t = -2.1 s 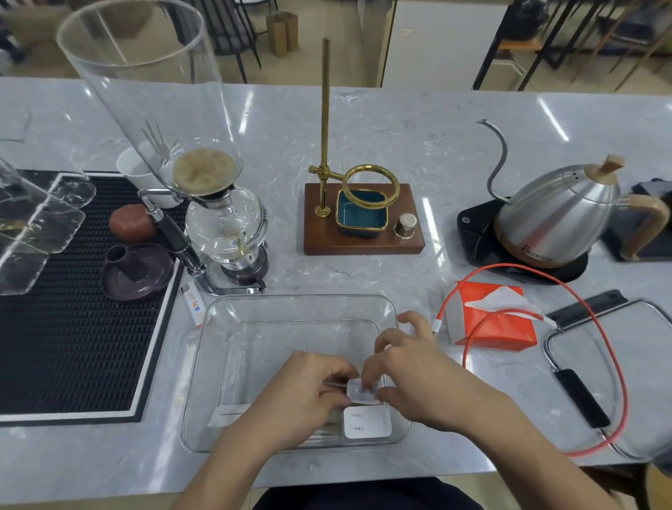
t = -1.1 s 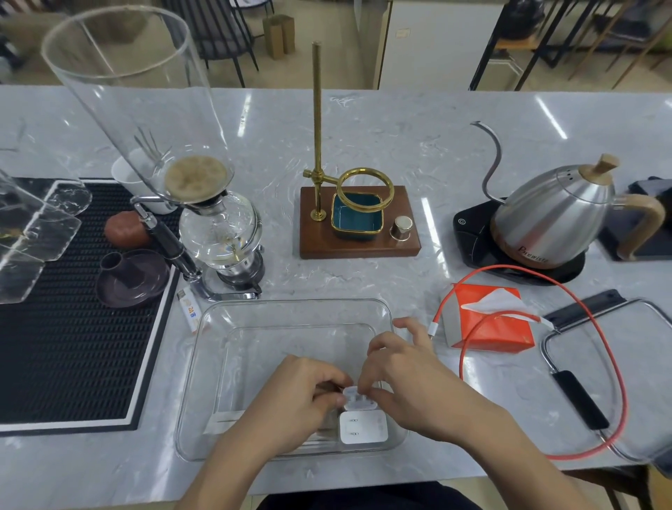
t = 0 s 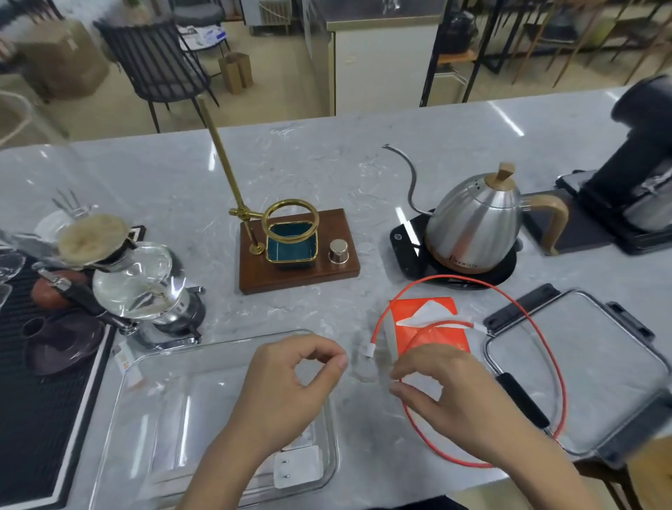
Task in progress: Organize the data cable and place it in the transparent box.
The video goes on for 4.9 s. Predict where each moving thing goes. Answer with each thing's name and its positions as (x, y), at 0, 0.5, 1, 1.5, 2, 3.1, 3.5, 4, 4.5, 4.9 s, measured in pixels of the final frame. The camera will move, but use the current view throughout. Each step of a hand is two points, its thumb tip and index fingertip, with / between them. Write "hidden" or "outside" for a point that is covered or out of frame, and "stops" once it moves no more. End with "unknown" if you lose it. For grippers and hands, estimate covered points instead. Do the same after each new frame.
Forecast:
red data cable: (472, 368) (474, 368) (471, 368) (474, 368) (474, 366) (474, 355) (468, 358) (464, 362) (464, 361) (449, 357)
left hand: (341, 361)/(346, 364) (387, 334)/(396, 338) (408, 350)/(406, 348) (409, 361)/(411, 351) (413, 350)/(419, 336) (414, 328)/(428, 314) (401, 308)/(433, 319) (415, 323)/(448, 326) (411, 319)/(451, 363) (358, 298)/(387, 333)
right hand: (390, 386)/(390, 384) (480, 347)/(477, 338) (481, 340)/(478, 326) (484, 346)/(480, 336) (495, 350)/(483, 339) (478, 381)/(468, 349) (436, 396)/(448, 388) (426, 368)/(432, 375) (411, 366)/(419, 379) (452, 388)/(443, 376)

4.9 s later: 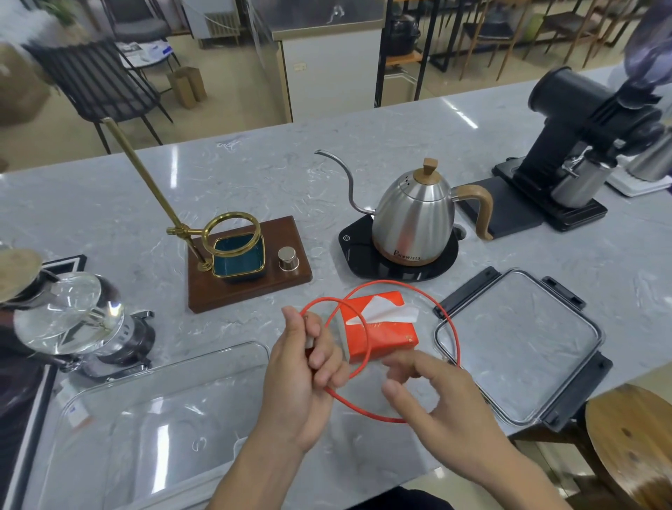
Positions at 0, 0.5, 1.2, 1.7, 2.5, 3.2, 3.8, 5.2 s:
red data cable: (383, 350) (386, 349) (372, 367) (366, 369) (370, 329) (344, 338) (321, 346) (328, 363)
left hand: (291, 304)/(319, 335) (299, 308)/(315, 344) (322, 316)/(324, 345) (329, 332)/(323, 373) (366, 346)/(373, 371) (345, 316)/(372, 311) (257, 288)/(280, 341) (266, 292)/(283, 321)
right hand: (385, 380)/(381, 369) (407, 416)/(411, 423) (441, 371)/(443, 379) (418, 336)/(419, 340) (420, 319)/(398, 332) (336, 388)/(334, 381) (396, 365)/(386, 370) (392, 445)/(409, 420)

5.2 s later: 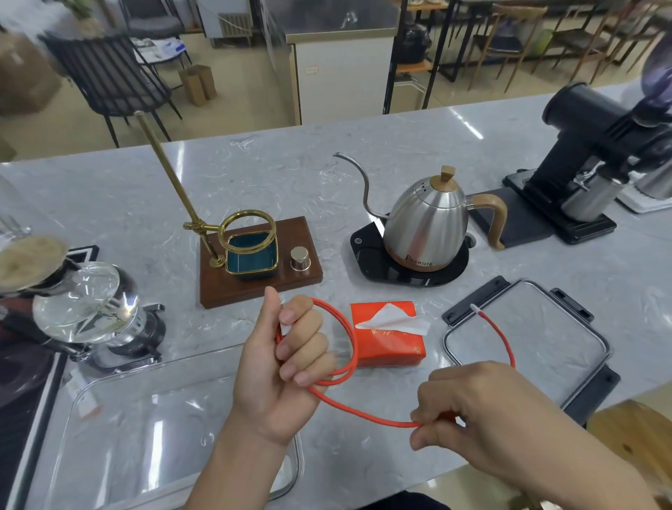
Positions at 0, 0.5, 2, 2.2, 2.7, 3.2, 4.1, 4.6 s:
red data cable: (346, 363) (344, 376) (364, 355) (354, 351) (335, 367) (333, 372) (329, 364) (330, 373)
left hand: (287, 289)/(306, 318) (322, 303)/(317, 351) (338, 311)/(352, 370) (336, 306)/(359, 368) (326, 301)/(357, 354) (314, 300)/(334, 344) (290, 301)/(297, 350) (296, 308)/(303, 361)
right hand: (408, 447)/(425, 422) (430, 392)/(437, 390) (409, 343)/(386, 323) (388, 367)/(365, 348) (348, 420)/(351, 416) (339, 428)/(362, 433) (386, 403)/(390, 393) (377, 365)/(362, 349)

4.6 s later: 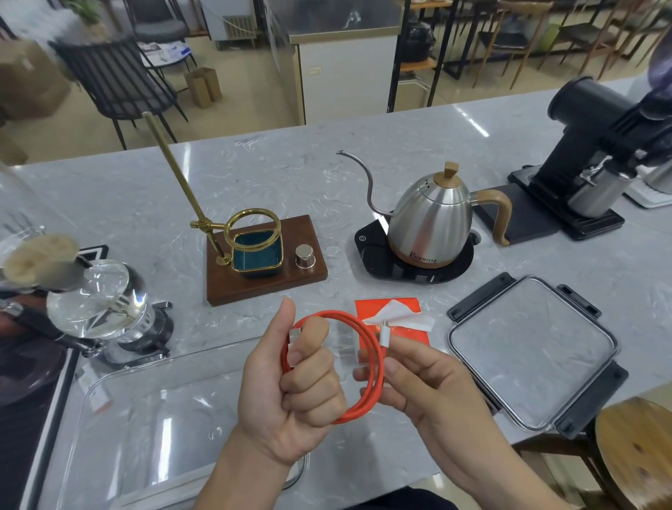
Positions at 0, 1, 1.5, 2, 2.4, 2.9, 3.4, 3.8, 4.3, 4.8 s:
red data cable: (334, 366) (354, 365) (359, 358) (359, 357) (357, 358) (356, 346) (352, 352) (343, 356) (333, 356) (314, 357)
left hand: (300, 303)/(307, 354) (305, 312)/(352, 345) (326, 330)/(361, 337) (327, 328)/(366, 327) (321, 323)/(366, 329) (309, 323)/(344, 362) (317, 325)/(327, 383) (311, 329)/(314, 386) (301, 328)/(301, 387) (280, 333)/(284, 392)
right hand: (380, 358)/(365, 343) (384, 350)/(371, 362) (392, 343)/(375, 352) (387, 344)/(372, 351) (391, 349)/(374, 354) (386, 345)/(367, 350) (381, 354)/(367, 347) (375, 361)/(364, 359) (368, 357)/(360, 375) (353, 356)/(346, 378)

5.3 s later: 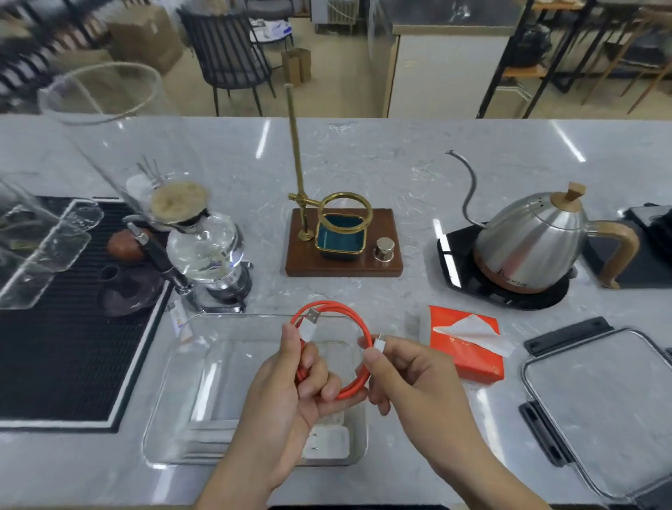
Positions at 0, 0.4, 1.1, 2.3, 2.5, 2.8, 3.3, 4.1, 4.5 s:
red data cable: (330, 350) (255, 351) (233, 377) (236, 382) (236, 381) (237, 381) (237, 380) (231, 382) (235, 388)
left hand: (292, 321)/(312, 368) (208, 346)/(224, 343) (195, 367)/(210, 356) (200, 355)/(220, 347) (204, 354)/(221, 347) (205, 357)/(222, 348) (201, 368)/(220, 360) (186, 382)/(202, 375) (189, 384)/(212, 377)
right hand: (365, 349)/(362, 376) (287, 340)/(286, 364) (261, 356)/(273, 373) (255, 361)/(266, 366) (248, 370)/(257, 370) (253, 366)/(266, 364) (251, 361)/(266, 365) (257, 379)/(257, 376) (258, 382)/(260, 377)

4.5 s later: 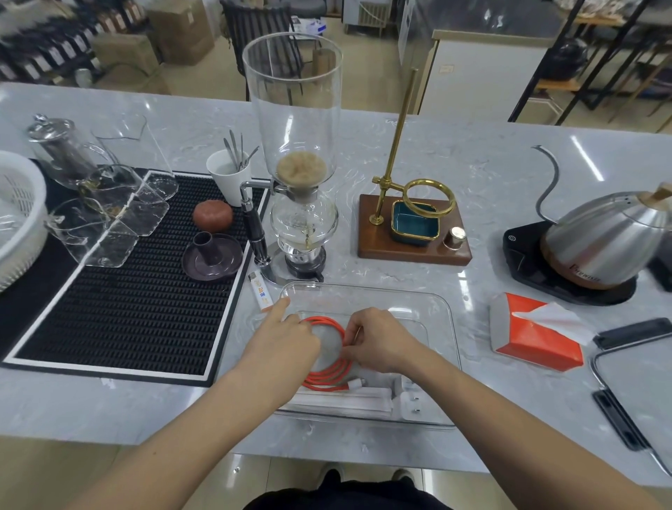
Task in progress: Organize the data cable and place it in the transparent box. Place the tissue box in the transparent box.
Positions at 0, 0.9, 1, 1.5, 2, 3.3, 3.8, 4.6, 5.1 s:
red tissue pack: (537, 331) (537, 331) (537, 331) (537, 331) (537, 331) (546, 327) (564, 307) (495, 282) (411, 298)
left hand: (289, 344)/(304, 341) (354, 329)/(345, 325) (358, 319)/(352, 309) (445, 312)/(445, 288) (524, 316)/(520, 287) (537, 355)/(516, 286) (554, 336)/(535, 262) (475, 329)/(470, 243) (389, 347)/(386, 273)
right hand: (344, 350)/(347, 346) (382, 321)/(390, 321) (401, 312)/(409, 309) (503, 307)/(510, 293) (583, 321)/(592, 306) (553, 359)/(569, 301) (567, 346)/(592, 279) (506, 327)/(531, 240) (451, 338)/(452, 275)

